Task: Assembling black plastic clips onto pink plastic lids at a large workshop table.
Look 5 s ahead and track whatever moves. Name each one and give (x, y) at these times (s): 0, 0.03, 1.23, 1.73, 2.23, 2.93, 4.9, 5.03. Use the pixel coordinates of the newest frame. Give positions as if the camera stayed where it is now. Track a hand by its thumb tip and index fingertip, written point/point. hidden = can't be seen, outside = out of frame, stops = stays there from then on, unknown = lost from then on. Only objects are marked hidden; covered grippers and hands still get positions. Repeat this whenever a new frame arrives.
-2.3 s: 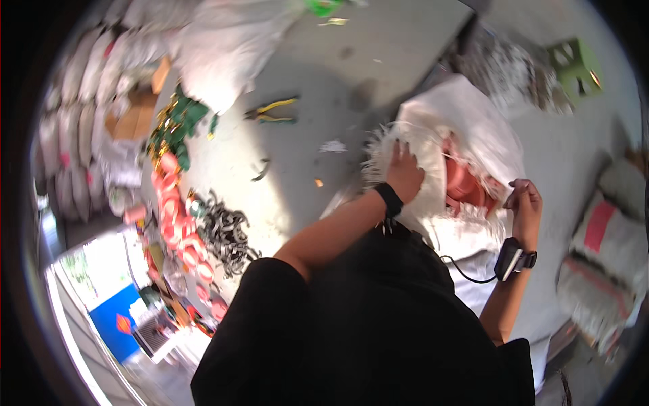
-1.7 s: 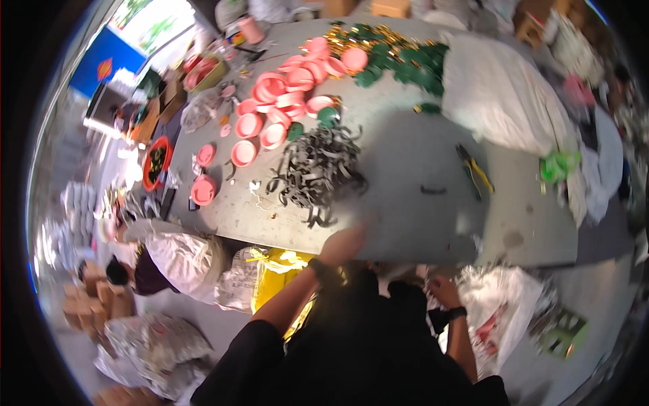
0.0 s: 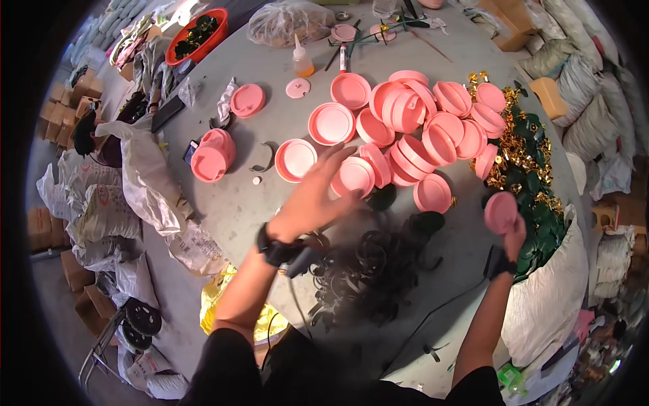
pink plastic lid: (501, 212) (495, 224) (454, 298) (454, 298) (454, 298) (454, 298) hidden hidden
pile of pink lids: (421, 127) (421, 127) (441, 177) (453, 269) (446, 260) (442, 260) (433, 305) (433, 305)
pink plastic lid: (491, 97) (491, 97) (491, 97) (491, 97) (493, 96) (458, 106) hidden hidden
nested pink lids: hidden hidden (462, 111) (462, 111) (462, 111) (449, 110) (497, 193) (486, 238)
left hand: (357, 197)/(356, 146) (345, 204)/(349, 153) (445, 132)/(438, 114) (460, 248)/(477, 222) (459, 231)/(456, 214) (456, 245)/(453, 222) (372, 225)/(369, 203) (366, 203)/(357, 163)
right hand: (509, 217)/(512, 212) (504, 224)/(507, 219) (485, 164)/(497, 150) (478, 298)/(489, 289) (490, 127)/(499, 114) (465, 114)/(474, 104) (486, 207)/(492, 203) (480, 262)/(487, 252)

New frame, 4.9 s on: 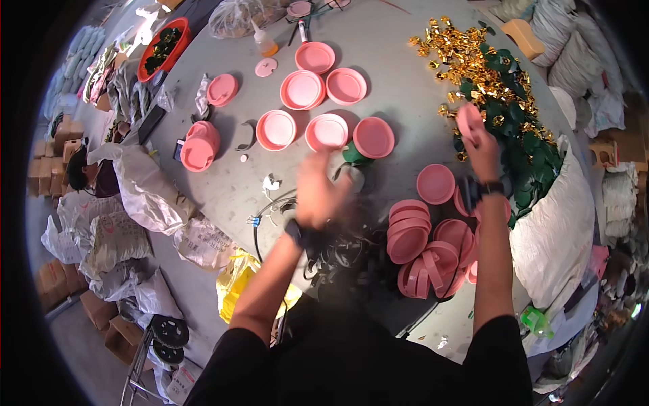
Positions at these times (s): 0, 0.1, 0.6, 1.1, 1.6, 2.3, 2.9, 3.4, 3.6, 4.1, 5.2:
nested pink lids: (469, 122) (468, 167) (483, 203) hidden hidden hidden hidden hidden hidden hidden hidden
pink plastic lid: (327, 133) (327, 133) (322, 139) (243, 212) (244, 190) hidden hidden hidden hidden hidden hidden
pink plastic lid: (373, 137) (373, 137) (370, 141) (284, 214) (287, 224) hidden hidden hidden hidden hidden hidden
pink plastic lid: (302, 90) (302, 90) (302, 90) (299, 91) (417, 158) hidden hidden hidden hidden hidden hidden
pink plastic lid: (346, 86) (346, 86) (346, 86) (349, 85) (423, 180) hidden hidden hidden hidden hidden hidden
pink plastic lid: (314, 58) (314, 58) (314, 58) (314, 58) (314, 58) (314, 58) (307, 59) (422, 176) (474, 268) (448, 273) hidden
pink plastic lid: (276, 130) (276, 130) (276, 130) (276, 130) (276, 130) (276, 130) (277, 141) (271, 140) (353, 175) (417, 248) hidden
left hand: (347, 174)/(339, 153) (339, 156)/(320, 121) (349, 136)/(353, 125) (269, 221)/(265, 206) (268, 226)/(261, 209) (326, 179)/(304, 150) (293, 158)/(278, 132) (291, 154)/(276, 129) (364, 202)/(360, 163) (414, 288)/(429, 272) (203, 179)/(182, 174)
right hand: (462, 138)/(467, 133) (468, 192)/(473, 180) (450, 222)/(454, 208) (311, 87)/(328, 79) (438, 158)/(436, 150) (495, 269)/(504, 258) (313, 88)/(311, 69) (446, 189)/(441, 180) (491, 277)/(485, 264) (458, 293)/(460, 281) (241, 204)/(242, 186)

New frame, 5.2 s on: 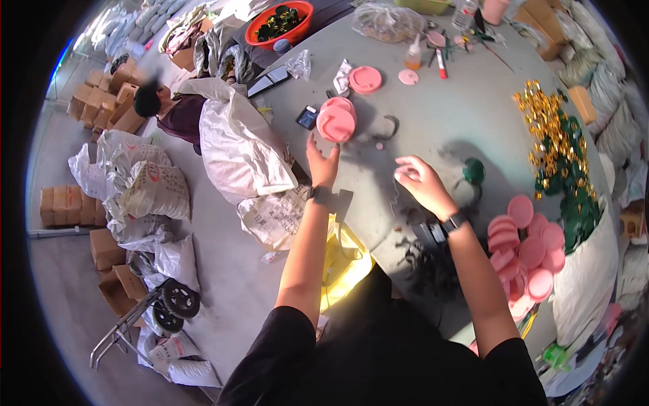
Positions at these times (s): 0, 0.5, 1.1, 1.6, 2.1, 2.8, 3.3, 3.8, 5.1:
stack of pink lids: (337, 120) (335, 122) (344, 115) (347, 110) (362, 106) outside outside outside hidden
pink plastic lid: (365, 79) (365, 79) (365, 79) (365, 79) (365, 79) (365, 79) (365, 79) (365, 79) outside
left hand: (336, 148)/(312, 136) (328, 144)/(316, 133) (344, 145)/(331, 128) (346, 154)/(335, 135) (346, 157)/(336, 136) (349, 158)/(339, 141) stops
right hand: (397, 179)/(398, 165) (348, 128)/(352, 119) (360, 110)/(364, 109) (355, 119)/(364, 108) (378, 117)/(377, 104) outside (410, 26)/(410, 26) (392, 46)/(396, 41) (406, 2)/outside

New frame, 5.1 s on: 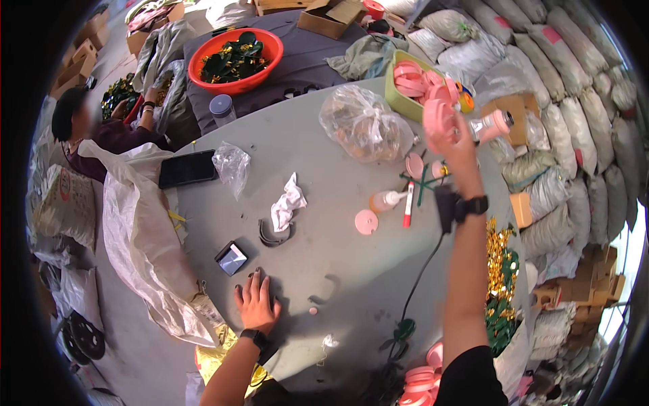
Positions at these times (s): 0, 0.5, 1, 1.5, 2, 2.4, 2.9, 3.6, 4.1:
pink plastic lid: (440, 122) (438, 94) hidden hidden hidden hidden hidden hidden hidden
left hand: (274, 302)/(265, 279) (280, 304)/(270, 280) (274, 292)/(266, 270) (227, 283)/(227, 271) (213, 377)/(214, 372) outside/(258, 404) outside outside/(288, 394) (287, 403)/(285, 389)
right hand: (424, 135)/(449, 108) (436, 112)/(452, 102) (465, 339)/(464, 331) outside outside outside outside (280, 384)/(282, 379) (303, 366)/(306, 363)

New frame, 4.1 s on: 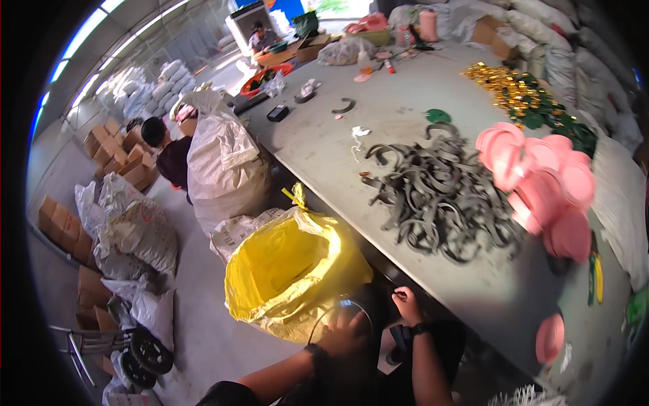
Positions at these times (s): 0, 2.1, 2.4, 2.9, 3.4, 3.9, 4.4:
pink plastic lid: (550, 339) (520, 305) (523, 295) (527, 298) (526, 314) (532, 317) (529, 310)
curved black plastic clip: hidden hidden (518, 260) (541, 269) (542, 325) (550, 333) (523, 335)
left hand: (367, 340)/(362, 312) (499, 339)/(509, 313) (511, 327)/(516, 293) (511, 324)/(519, 297) (505, 340)/(508, 322) (511, 331)/(529, 303) (510, 330)/(522, 313)
right hand: (393, 298)/(396, 294) (538, 270)/(551, 252) (517, 265)/(523, 251) (539, 274)/(543, 264) (533, 327)/(541, 319) (543, 326)/(548, 321) (520, 328)/(530, 324)

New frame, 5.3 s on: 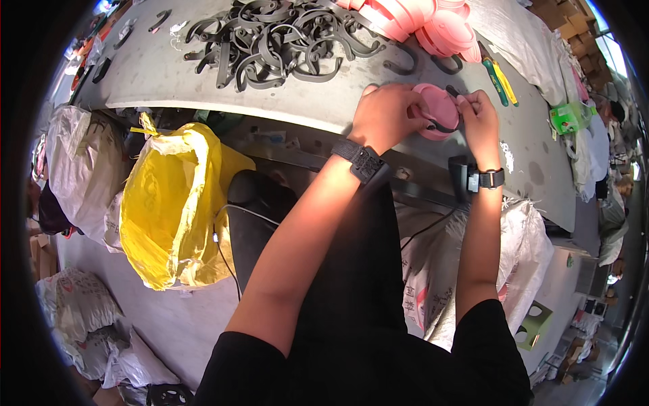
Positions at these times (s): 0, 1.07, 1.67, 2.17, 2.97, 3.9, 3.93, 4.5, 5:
pink plastic lid: (434, 111) (433, 110) (424, 118) (526, 152) (544, 150) stops
curved black plastic clip: (442, 124) (445, 114) (420, 110) (535, 140) (543, 136) (543, 136) (543, 136) (543, 136) hidden
handful of pink lids: hidden (452, 36) (452, 36) (452, 36) (448, 34) (460, 89) (460, 88) (456, 85) (528, 102)
left hand: (422, 125)/(418, 112) (437, 130)/(423, 97) (396, 90)/(397, 79) (403, 105)/(409, 88) (413, 120)/(414, 104) (439, 125)/(420, 69) (438, 126)/(420, 69) (427, 121)/(421, 86) (423, 111)/(404, 82)
right hand: (459, 99)/(459, 94) (446, 115)/(465, 94) (403, 140)/(444, 97) (521, 153)/(546, 154) (432, 52)/(455, 27) (450, 122)/(473, 91) (450, 120)/(473, 90) (476, 101)/(479, 87) (525, 111)/(539, 107)

